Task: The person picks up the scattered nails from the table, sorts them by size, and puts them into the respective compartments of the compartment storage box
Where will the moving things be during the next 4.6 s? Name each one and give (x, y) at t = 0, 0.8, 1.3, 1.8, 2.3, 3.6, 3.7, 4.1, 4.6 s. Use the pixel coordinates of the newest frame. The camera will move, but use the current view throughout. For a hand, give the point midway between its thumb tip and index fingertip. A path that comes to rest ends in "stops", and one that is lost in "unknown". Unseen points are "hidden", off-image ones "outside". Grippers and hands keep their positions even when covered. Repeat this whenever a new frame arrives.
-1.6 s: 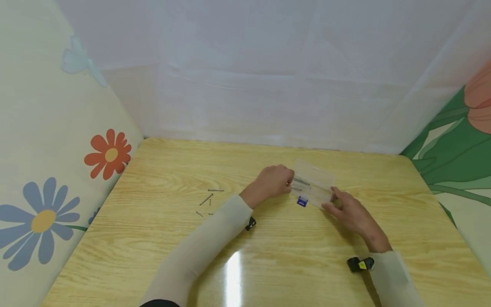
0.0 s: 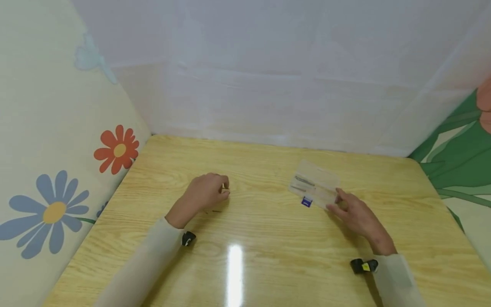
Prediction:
long nail: (212, 196) (212, 196) (212, 196) (211, 194) (221, 191) (283, 196) (289, 193) (299, 190) hidden
left hand: (220, 191) (198, 198) (195, 200) (192, 200) (203, 197) (265, 196) (269, 194) (278, 191) (290, 184)

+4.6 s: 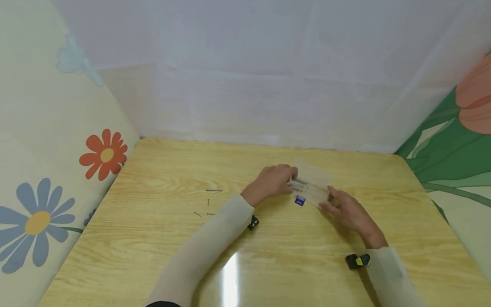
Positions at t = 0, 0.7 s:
left hand: (283, 184) (265, 185)

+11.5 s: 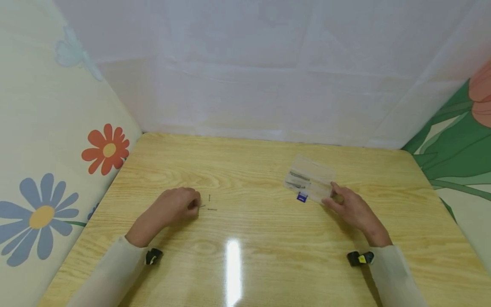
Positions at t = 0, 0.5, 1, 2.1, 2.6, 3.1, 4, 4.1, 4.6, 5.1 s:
short nail: (203, 206) (216, 202) (249, 198) hidden hidden hidden hidden hidden hidden hidden
left hand: (186, 208) (201, 203) (231, 198) (289, 188) (306, 188) (291, 192) (248, 195) (243, 196) (223, 200) (207, 205)

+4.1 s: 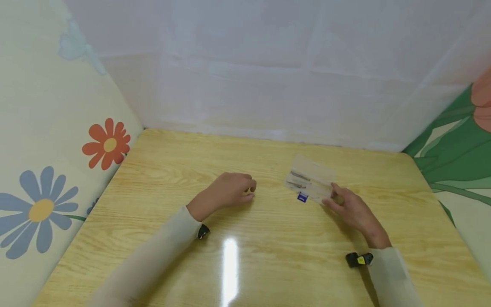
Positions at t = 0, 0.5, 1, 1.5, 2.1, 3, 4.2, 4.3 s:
left hand: (244, 194) (223, 198) (207, 203) (202, 205) (198, 207) (197, 208) (240, 199) (245, 198)

